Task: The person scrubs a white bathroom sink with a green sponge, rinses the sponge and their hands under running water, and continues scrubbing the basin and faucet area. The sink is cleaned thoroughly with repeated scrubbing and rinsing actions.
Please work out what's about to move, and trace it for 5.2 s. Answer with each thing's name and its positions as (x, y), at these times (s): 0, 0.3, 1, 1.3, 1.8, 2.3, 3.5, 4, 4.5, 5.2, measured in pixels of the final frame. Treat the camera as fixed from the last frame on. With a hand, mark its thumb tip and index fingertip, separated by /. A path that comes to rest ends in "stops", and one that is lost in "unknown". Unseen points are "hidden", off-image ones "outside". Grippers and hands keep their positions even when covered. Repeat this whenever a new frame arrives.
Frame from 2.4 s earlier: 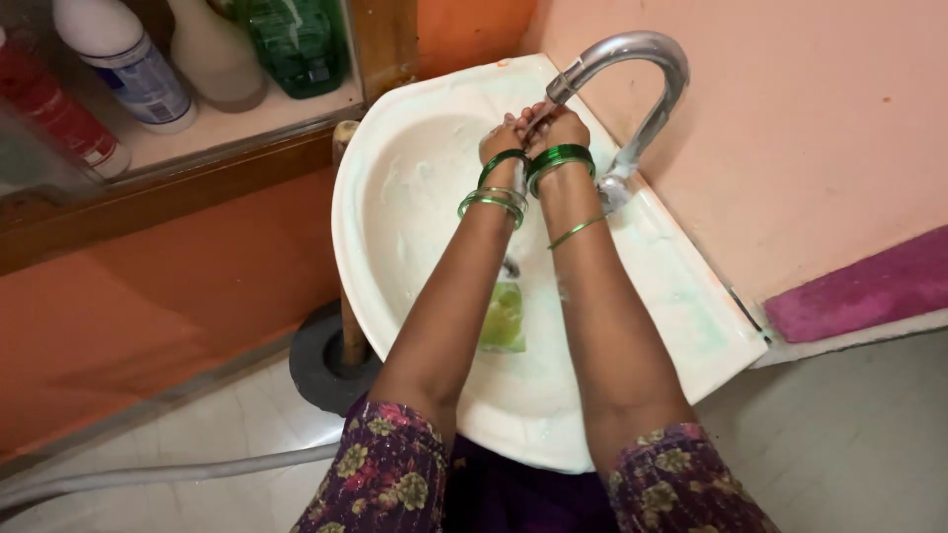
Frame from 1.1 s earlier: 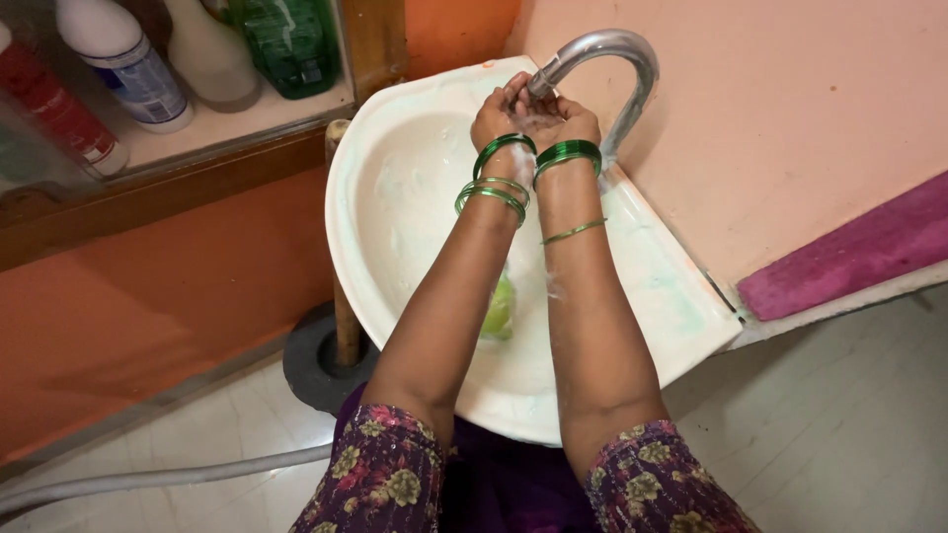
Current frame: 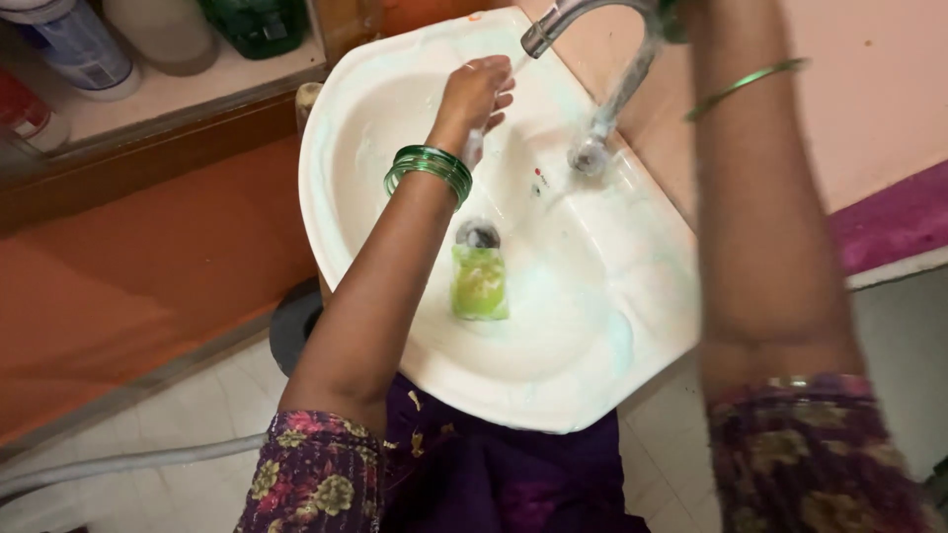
left hand: (502, 69)/(507, 67) (526, 75)/(534, 64) (482, 77)/(498, 68) (457, 106)/(480, 94) (439, 125)/(459, 110) (448, 98)/(472, 86) (625, 35)/(612, 50) (494, 194)/(490, 172) (421, 244)/(419, 212) (404, 249)/(398, 219)
right hand: outside/(604, 6) outside/(700, 2) (545, 88)/(525, 77) (523, 116)/(509, 105) (505, 133)/(491, 123) (517, 112)/(505, 97) (685, 20)/(670, 39) (614, 244)/(626, 195) (621, 307)/(644, 242) (538, 385)/(547, 305)

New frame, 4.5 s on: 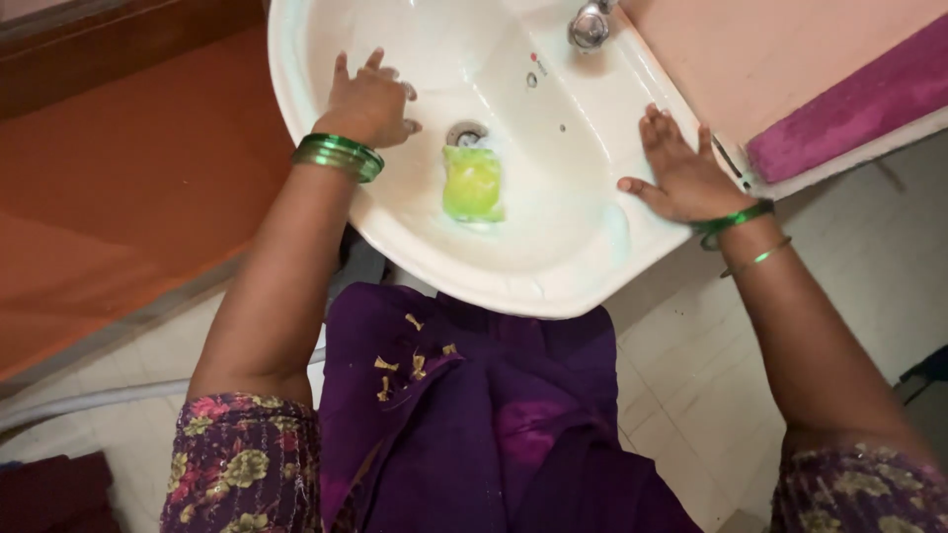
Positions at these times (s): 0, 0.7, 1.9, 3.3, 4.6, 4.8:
left hand: (416, 129)/(411, 96) (399, 132)/(390, 100) outside (391, 7)/outside (373, 99)/(352, 66) (394, 160)/(382, 139)
right hand: (623, 183)/(648, 113) (542, 261)/(549, 184) outside outside (385, 107)/(376, 106) (416, 171)/(407, 176)

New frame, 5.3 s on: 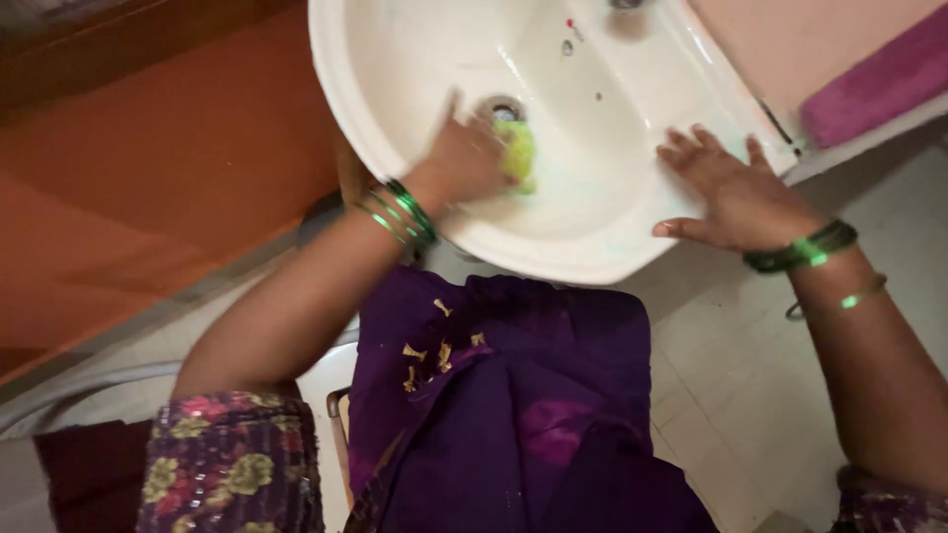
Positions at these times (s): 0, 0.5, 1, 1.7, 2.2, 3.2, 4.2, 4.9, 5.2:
green sponge: (517, 154) (517, 154) (490, 110) (452, 47) (456, 36) stops
left hand: (515, 186)/(495, 140) (449, 121)/(420, 67) (444, 109)/(420, 71) (450, 79)/outside outside (482, 35)/outside (500, 9)/outside outside outside
right hand: (660, 228)/(663, 153) (516, 274)/(500, 199) (465, 127)/(493, 63) outside outside outside outside outside outside

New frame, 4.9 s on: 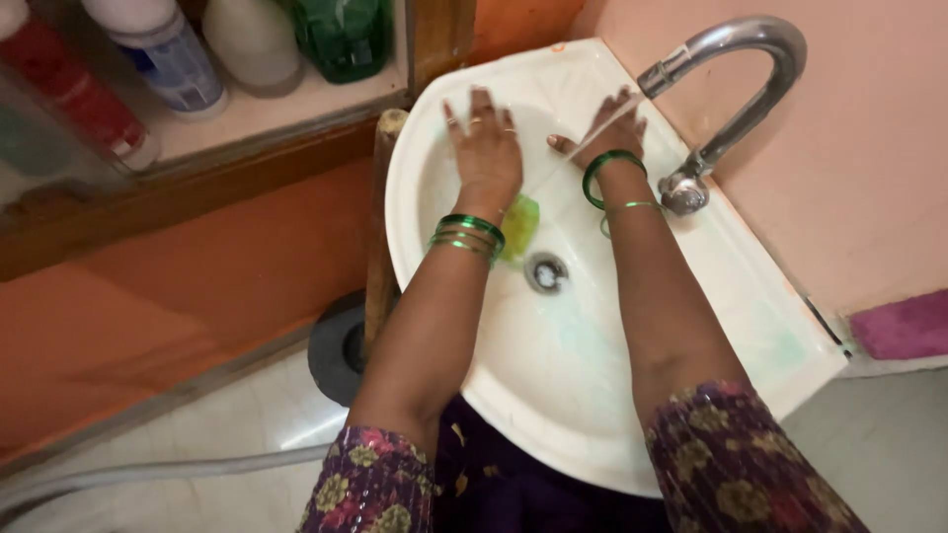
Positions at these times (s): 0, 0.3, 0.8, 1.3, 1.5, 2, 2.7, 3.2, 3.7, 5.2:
green sponge: (518, 227) (518, 227) (518, 227) (518, 227) (518, 227) (518, 227) (518, 227) (515, 235) (481, 200) (539, 195)
left hand: (506, 140)/(502, 108) (452, 127)/(427, 83) (457, 174)/(430, 90) (448, 187)/(440, 114) (448, 203)/(440, 136) (520, 373)/(502, 351) (436, 285)/(436, 237) (498, 272)/(509, 200) (507, 252)/(520, 218) (539, 216)/(539, 173)
right hand: (550, 147)/(618, 94) (503, 153)/(531, 84) (454, 174)/(440, 113) (581, 142)/(566, 146) (591, 119)/(588, 131) (538, 380)/(521, 373) (536, 363)/(518, 342) (548, 159)/(539, 153) (565, 165)/(551, 157) (647, 206)/(674, 194)

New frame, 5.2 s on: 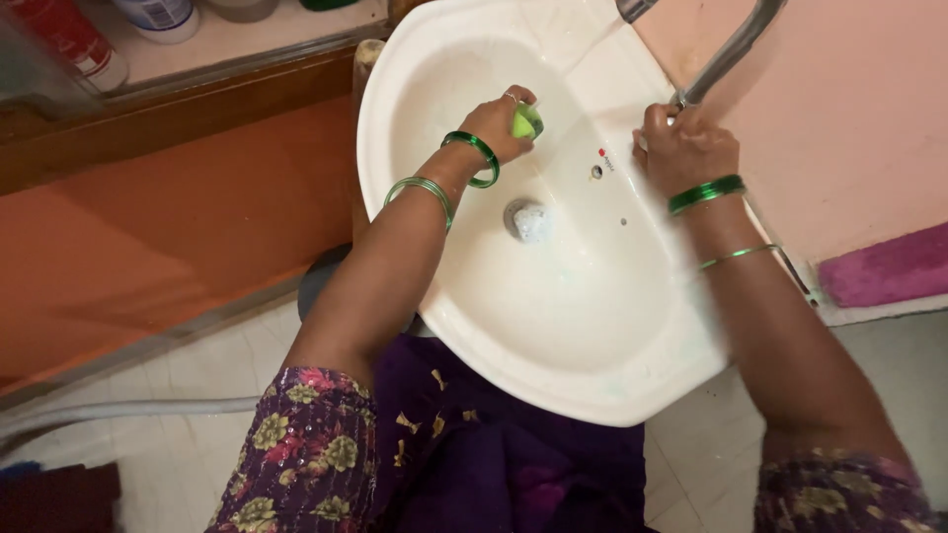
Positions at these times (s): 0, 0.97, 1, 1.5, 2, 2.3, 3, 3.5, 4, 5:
green sponge: (524, 121) (522, 127) (521, 127) (487, 197) (425, 129) (555, 313) (571, 295) (469, 178) (449, 70) (503, 127)
chrome tap knob: (662, 121) (661, 134) (664, 133) (658, 136) (657, 136) (659, 139) (657, 143) (660, 142) (659, 147) (670, 144)
left hand: (527, 148)/(528, 103) (522, 148)/(522, 104) (520, 150)/(522, 107) (509, 263)/(519, 196) (539, 293)/(538, 234) (537, 302)/(535, 243) (544, 306)/(549, 255) (501, 237)/(504, 189) (463, 136)/(479, 89) (505, 179)/(509, 145)
right hand: (638, 135)/(665, 121) (635, 131)/(686, 121) (636, 133)/(687, 123) (670, 118)/(662, 153) (669, 118)/(660, 156) (670, 121)/(662, 155) (664, 128)/(665, 154) (667, 128)/(667, 159) (663, 134)/(662, 155) (674, 134)/(669, 144)

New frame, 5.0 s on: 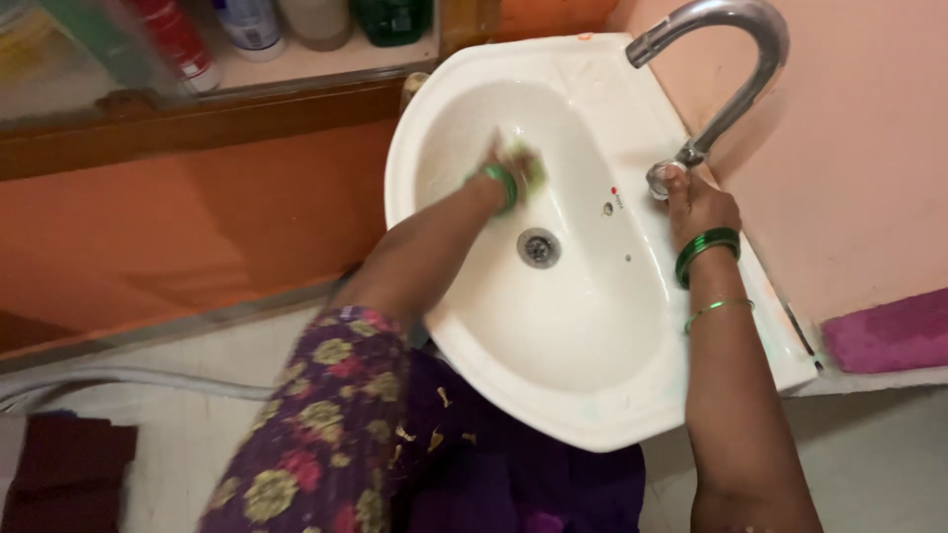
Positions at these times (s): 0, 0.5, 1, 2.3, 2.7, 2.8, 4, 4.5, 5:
green sponge: (521, 161) (499, 138) (467, 150) (472, 297) (597, 351) (551, 291) (569, 293) (557, 258) (479, 153)
left hand: (520, 209)/(527, 179) (497, 172)/(513, 139) (465, 180)/(464, 131) (465, 285)/(471, 274) (578, 356)/(596, 332) (548, 294)/(565, 269) (537, 306)/(551, 273) (526, 243)/(530, 206) (475, 203)/(486, 153)
right hand: (667, 169)/(670, 182) (667, 167)/(671, 181) (665, 166)/(668, 182) (666, 171)/(674, 178) (664, 168)/(669, 183) (661, 166)/(671, 188) (656, 173)/(673, 203) stops

